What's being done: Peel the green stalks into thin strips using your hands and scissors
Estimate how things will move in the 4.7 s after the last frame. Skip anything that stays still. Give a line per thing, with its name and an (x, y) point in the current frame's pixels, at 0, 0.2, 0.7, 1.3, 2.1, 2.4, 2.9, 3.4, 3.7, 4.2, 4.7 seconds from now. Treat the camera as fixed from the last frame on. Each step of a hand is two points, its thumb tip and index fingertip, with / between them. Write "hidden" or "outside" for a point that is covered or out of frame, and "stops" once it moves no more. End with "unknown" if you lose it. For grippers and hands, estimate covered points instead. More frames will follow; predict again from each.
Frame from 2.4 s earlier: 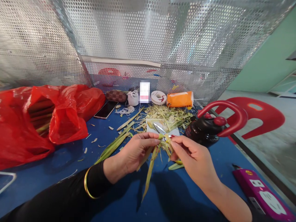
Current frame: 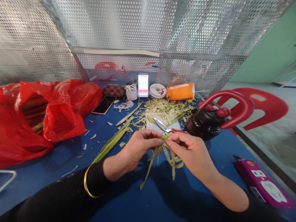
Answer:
right hand: (167, 142)/(167, 148) (169, 140)/(167, 144) (168, 142)/(167, 145) (166, 141)/(167, 144) (167, 141)/(169, 145) (165, 143)/(170, 148) (180, 128)/(184, 138) (163, 144)/(167, 147) (165, 142)/(166, 144) (168, 138)/(170, 140) (167, 140)/(165, 139)

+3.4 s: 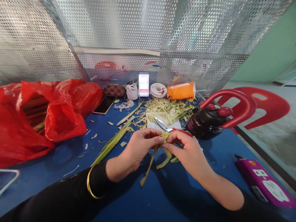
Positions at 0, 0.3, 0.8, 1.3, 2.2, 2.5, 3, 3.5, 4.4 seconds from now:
left hand: (168, 139)/(163, 137) (170, 142)/(164, 138) (169, 141)/(163, 137) (167, 140)/(163, 139) (169, 145)/(165, 142) (169, 147)/(166, 143) (166, 140)/(161, 137) (167, 141)/(161, 137) (168, 144)/(165, 140)
right hand: (164, 143)/(169, 146) (166, 141)/(168, 143) (170, 137)/(171, 140) (168, 139)/(167, 139) (171, 141)/(169, 143) (171, 140)/(169, 142) (171, 138)/(169, 140) (171, 137)/(170, 139) (170, 139)/(169, 137)

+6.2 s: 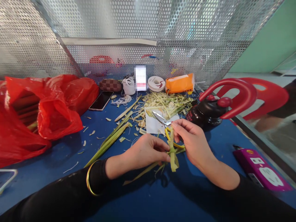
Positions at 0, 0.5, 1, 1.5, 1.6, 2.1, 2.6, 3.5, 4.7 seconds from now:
green leaf strip with woven knot: (172, 153) (174, 163) (161, 130) (158, 137) (158, 137) (155, 138) (156, 138) (154, 135) (159, 142)
left hand: (171, 160)/(171, 160) (174, 175)/(170, 168) (167, 139)/(161, 138) (162, 138)/(157, 142) (162, 138)/(157, 141) (156, 144)/(158, 141) (156, 141)/(160, 143) (158, 137)/(156, 137) (160, 147)/(156, 145)
right hand: (173, 124)/(174, 131) (186, 114)/(186, 121) (175, 125)/(174, 129) (160, 142)/(161, 149) (161, 141)/(163, 149) (162, 140)/(159, 145) (162, 141)/(158, 145) (159, 152)/(166, 161) (168, 134)/(169, 141)

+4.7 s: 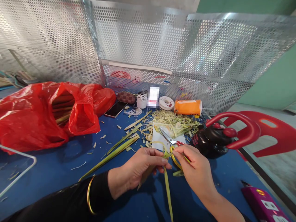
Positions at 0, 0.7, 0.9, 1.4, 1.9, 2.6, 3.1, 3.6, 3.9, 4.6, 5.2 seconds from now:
green leaf strip with woven knot: (166, 157) (162, 150) (161, 150) (161, 151) (161, 152) (160, 153) (162, 155) (165, 159) (166, 162) (169, 168) (166, 166)
left hand: (168, 162)/(163, 160) (166, 152)/(162, 150) (166, 153)/(166, 152) (165, 151)/(166, 153) (167, 154)/(166, 153) (164, 153)/(163, 149) (165, 158)/(166, 152) (168, 158)/(168, 159) (170, 164)/(170, 164) (176, 177)/(177, 186) (166, 156)/(172, 166)
right hand: (176, 151)/(176, 159) (159, 171)/(159, 175) (161, 170)/(160, 179) (160, 180)/(164, 192) (159, 170)/(162, 181) (157, 178)/(163, 188) (173, 161)/(174, 149) (174, 154)/(172, 159) (172, 154)/(170, 158) (168, 161)/(171, 168) (172, 154)/(167, 156)

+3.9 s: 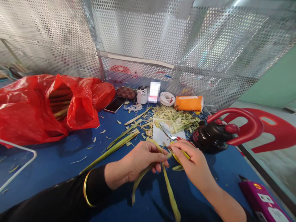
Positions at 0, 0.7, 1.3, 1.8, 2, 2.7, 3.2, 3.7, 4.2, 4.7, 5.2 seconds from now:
green leaf strip with woven knot: (166, 157) (169, 163) (165, 161) (165, 161) (167, 164) (167, 167) (166, 163) (161, 154) (162, 155) (161, 155) (159, 147)
left hand: (170, 158)/(170, 159) (176, 172)/(176, 180) (166, 151)/(172, 161) (171, 160)/(171, 166) (171, 159)/(173, 170) (173, 171)/(176, 178) (171, 161)/(171, 168) (168, 155)/(170, 153) (169, 159)/(171, 155) (169, 157)/(170, 154) (165, 146)/(166, 147)
right hand: (172, 149)/(170, 153) (168, 155)/(171, 163) (172, 149)/(167, 151) (172, 151)/(173, 159) (167, 153)/(164, 156) (167, 154)/(167, 159) (171, 153)/(174, 162) (162, 171)/(154, 166) (159, 184)/(155, 184) (160, 185)/(153, 184) (164, 176)/(156, 167)

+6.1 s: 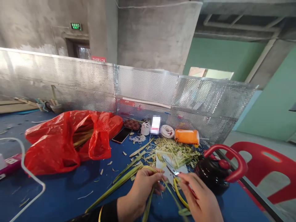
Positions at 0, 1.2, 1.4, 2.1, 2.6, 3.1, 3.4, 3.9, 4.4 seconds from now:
green leaf strip with woven knot: (160, 175) (152, 159) (151, 158) (150, 160) (158, 158) (160, 156) (158, 155) (157, 157) (163, 159)
left hand: (166, 174)/(165, 174) (157, 153)/(158, 159) (155, 150)/(157, 155) (157, 156)/(158, 159) (158, 157)/(160, 159) (162, 160)/(163, 161) (160, 154)/(159, 156) (160, 156)/(161, 156) (164, 164)/(164, 161)
right hand: (183, 184)/(179, 180) (154, 176)/(148, 172) (154, 176)/(148, 172) (149, 177)/(144, 177) (163, 155)/(164, 160) (163, 154)/(163, 160) (161, 156)/(161, 164) (162, 164)/(156, 163) (165, 155)/(167, 160)

